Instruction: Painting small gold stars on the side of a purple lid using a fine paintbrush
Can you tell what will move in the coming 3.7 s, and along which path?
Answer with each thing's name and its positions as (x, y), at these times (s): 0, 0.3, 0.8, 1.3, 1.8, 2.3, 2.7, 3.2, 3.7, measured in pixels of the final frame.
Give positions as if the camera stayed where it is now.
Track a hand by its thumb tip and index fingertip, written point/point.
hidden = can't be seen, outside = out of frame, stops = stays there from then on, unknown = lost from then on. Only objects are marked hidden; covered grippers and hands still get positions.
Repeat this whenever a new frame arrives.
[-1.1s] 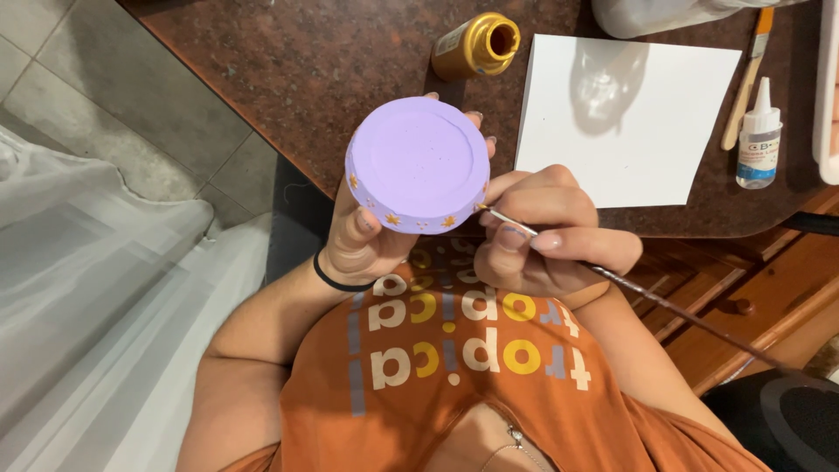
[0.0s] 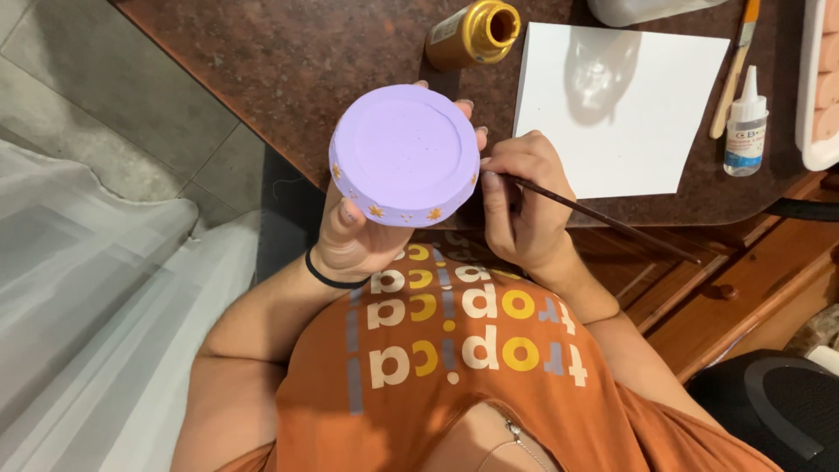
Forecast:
fine paintbrush with dark handle: (596, 215) (669, 227) (646, 274) (642, 274) (642, 274) (635, 286) stops
right hand: (491, 173)/(488, 166) (563, 188)/(587, 203) (515, 220)/(560, 231) (515, 218)/(556, 231) (517, 222)/(557, 230) (514, 229)/(550, 239) (513, 231)/(548, 241) (511, 229)/(548, 241) (517, 228)/(555, 239)

